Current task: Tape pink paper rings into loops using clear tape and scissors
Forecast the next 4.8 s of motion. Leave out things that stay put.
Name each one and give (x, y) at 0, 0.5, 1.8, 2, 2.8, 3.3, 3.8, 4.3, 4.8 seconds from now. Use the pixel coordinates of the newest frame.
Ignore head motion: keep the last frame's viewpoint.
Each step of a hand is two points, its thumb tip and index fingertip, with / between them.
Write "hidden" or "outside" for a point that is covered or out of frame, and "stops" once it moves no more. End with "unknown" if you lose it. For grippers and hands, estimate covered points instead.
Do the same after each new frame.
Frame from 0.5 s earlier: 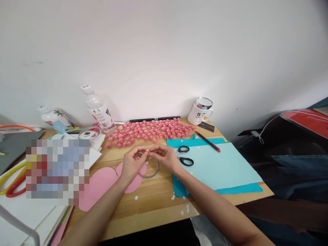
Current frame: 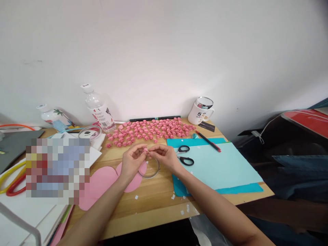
small pink paper rose: (147, 150) (147, 151) (148, 152) (148, 154) (156, 149) (156, 152) (157, 151) (173, 137) (177, 136)
left hand: (148, 151)/(148, 147) (149, 152)/(148, 147) (150, 153)/(149, 150) (148, 152)/(149, 151) (145, 152)/(146, 146) (142, 153)/(147, 147) (143, 156)/(150, 150) (146, 156)/(151, 153) (162, 181)/(153, 173)
right hand: (150, 154)/(150, 152) (150, 155)/(150, 152) (149, 154)/(150, 153) (149, 155)/(150, 154) (158, 150)/(153, 148) (156, 154)/(155, 150) (156, 154)/(156, 151) (171, 138)/(172, 141) (177, 137)/(176, 138)

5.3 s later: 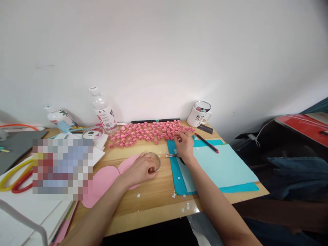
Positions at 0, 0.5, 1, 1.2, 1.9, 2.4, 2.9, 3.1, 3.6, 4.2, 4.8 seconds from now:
thin roll of tape: (152, 163) (154, 154) (158, 157) (158, 156) (161, 153) (161, 151) (155, 159) stops
pink paper spiral strip: (130, 171) (130, 171) (130, 171) (134, 172) (143, 168) (141, 167) (143, 162) (143, 157) (156, 155) (152, 161) (152, 163)
left hand: (159, 173)/(153, 176) (151, 155)/(152, 155) (141, 159)/(142, 152) (136, 166)/(142, 152) (144, 165)/(141, 160) (145, 165)/(143, 161) (143, 147)/(140, 152) (143, 143)/(140, 147) (150, 148)/(149, 149) (152, 151)/(151, 155) (151, 151)/(150, 154)
right hand: (175, 136)/(173, 136) (162, 148)/(159, 149) (163, 149)/(160, 148) (163, 148)/(159, 148) (167, 146)/(162, 146) (167, 146)/(163, 145) (157, 149)/(155, 150) (158, 148)/(151, 151) (156, 152)/(154, 150) (156, 148)/(154, 155) (155, 154)/(151, 149)

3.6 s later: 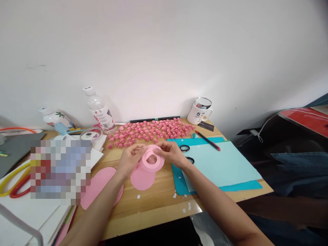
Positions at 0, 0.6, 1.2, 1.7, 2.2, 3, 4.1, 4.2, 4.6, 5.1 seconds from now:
pink paper spiral strip: (153, 159) (150, 164) (150, 167) (150, 168) (150, 167) (151, 167) (152, 167) (152, 167) (154, 171) (157, 177)
left hand: (149, 149)/(148, 150) (151, 152)/(150, 156) (150, 151)/(150, 155) (151, 151)/(150, 155) (151, 150)/(149, 154) (152, 151)/(151, 155) (152, 152)/(150, 155) (152, 152)/(151, 156) (154, 153)/(154, 160) (157, 160)/(157, 168)
right hand: (155, 152)/(153, 150) (155, 148)/(153, 156) (154, 155)/(150, 150) (154, 152)/(152, 154) (154, 150)/(149, 154) (154, 154)/(153, 148) (154, 154)/(155, 148) (154, 155)/(155, 149) (153, 158)/(156, 152) (152, 167)/(155, 157)

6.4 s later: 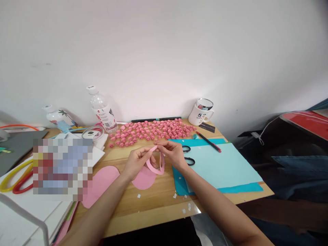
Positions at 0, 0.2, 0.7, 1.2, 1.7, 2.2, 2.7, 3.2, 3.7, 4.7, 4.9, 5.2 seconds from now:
pink paper spiral strip: (155, 161) (155, 160) (154, 160) (150, 160) (149, 160) (149, 161) (150, 159) (148, 159) (147, 160) (149, 163) (149, 162) (148, 160)
left hand: (155, 151)/(158, 152) (154, 151)/(157, 152) (153, 151)/(155, 150) (151, 149)/(153, 150) (151, 149)/(152, 149) (151, 149)/(151, 149) (151, 148)/(151, 147) (149, 147)/(147, 154) (149, 147)/(149, 153) (152, 150)/(153, 156) (152, 149)/(152, 156) (151, 149)/(151, 155)

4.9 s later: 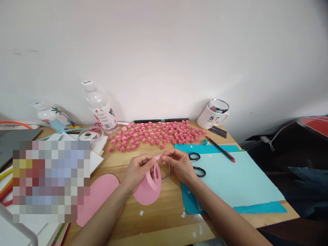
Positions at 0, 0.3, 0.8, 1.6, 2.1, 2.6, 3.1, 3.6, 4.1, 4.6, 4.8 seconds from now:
pink paper spiral strip: (154, 175) (154, 171) (161, 174) (161, 172) (158, 174) (155, 172) (156, 175) (156, 174) (155, 172) (156, 172) (155, 169)

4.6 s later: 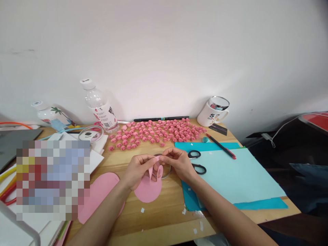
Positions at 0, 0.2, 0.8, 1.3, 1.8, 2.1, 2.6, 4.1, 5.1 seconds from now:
pink paper spiral strip: (156, 170) (155, 167) (155, 167) (155, 166) (156, 166) (155, 165) (155, 165) (154, 164) (154, 161)
left hand: (159, 158)/(158, 169) (159, 157)/(158, 166) (158, 157)/(157, 168) (158, 157)/(157, 167) (159, 158)/(158, 168) (158, 157)/(158, 164) (158, 158)/(159, 166) (158, 157)/(159, 163) (157, 156)/(161, 158)
right hand: (161, 158)/(164, 157) (162, 156)/(161, 155) (162, 158)/(164, 157) (163, 156)/(162, 153) (162, 158)/(164, 156) (163, 155)/(162, 152) (163, 156)/(164, 155) (163, 156)/(163, 154) (164, 154)/(162, 150)

